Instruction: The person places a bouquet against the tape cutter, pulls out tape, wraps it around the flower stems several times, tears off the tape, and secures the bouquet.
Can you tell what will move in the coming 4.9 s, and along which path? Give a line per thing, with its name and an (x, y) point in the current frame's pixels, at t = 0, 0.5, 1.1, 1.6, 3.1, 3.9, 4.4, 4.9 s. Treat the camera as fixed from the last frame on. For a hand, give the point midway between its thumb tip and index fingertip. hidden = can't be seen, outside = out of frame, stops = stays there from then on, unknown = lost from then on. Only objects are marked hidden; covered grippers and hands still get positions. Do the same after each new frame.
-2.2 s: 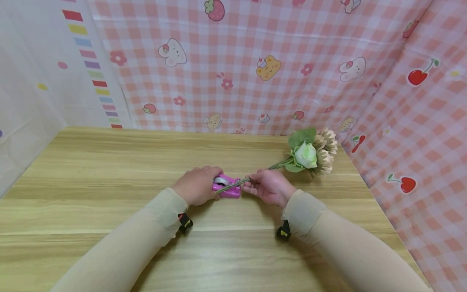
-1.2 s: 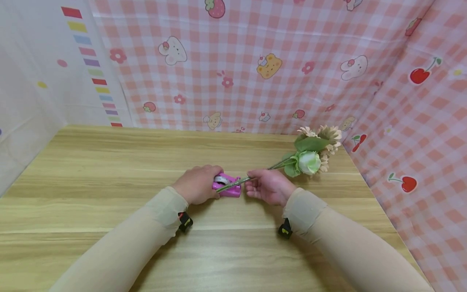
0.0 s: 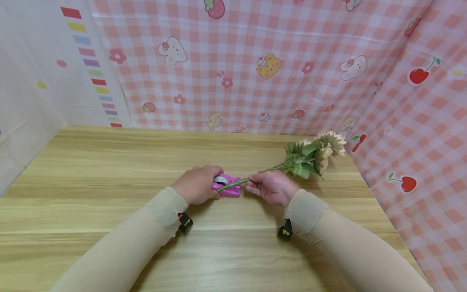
artificial flower bouquet: (304, 161) (304, 160) (305, 153) (306, 150) (306, 158) (305, 151) (309, 149) (305, 154)

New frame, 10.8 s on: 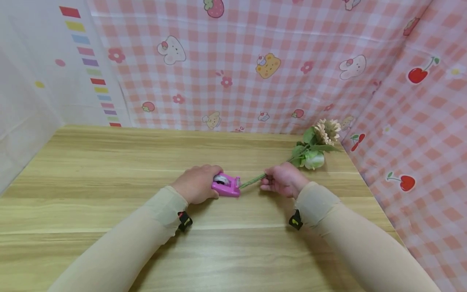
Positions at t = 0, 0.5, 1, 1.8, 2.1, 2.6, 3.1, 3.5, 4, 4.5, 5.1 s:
artificial flower bouquet: (307, 152) (307, 152) (308, 156) (308, 158) (311, 162) (313, 164) (314, 165) (315, 165) (315, 166) stops
right hand: (261, 172) (261, 174) (257, 180) (240, 184) stops

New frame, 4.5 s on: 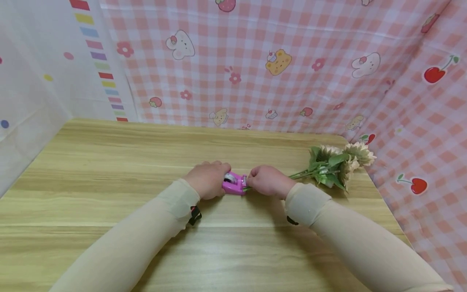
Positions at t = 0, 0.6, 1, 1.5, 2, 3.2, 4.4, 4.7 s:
artificial flower bouquet: (325, 168) (326, 169) (326, 169) (326, 170) (326, 170) (326, 170) (333, 181) (335, 180)
right hand: (246, 184) (246, 183) (246, 183) (246, 183) (246, 184) (247, 185) (253, 184) (270, 186)

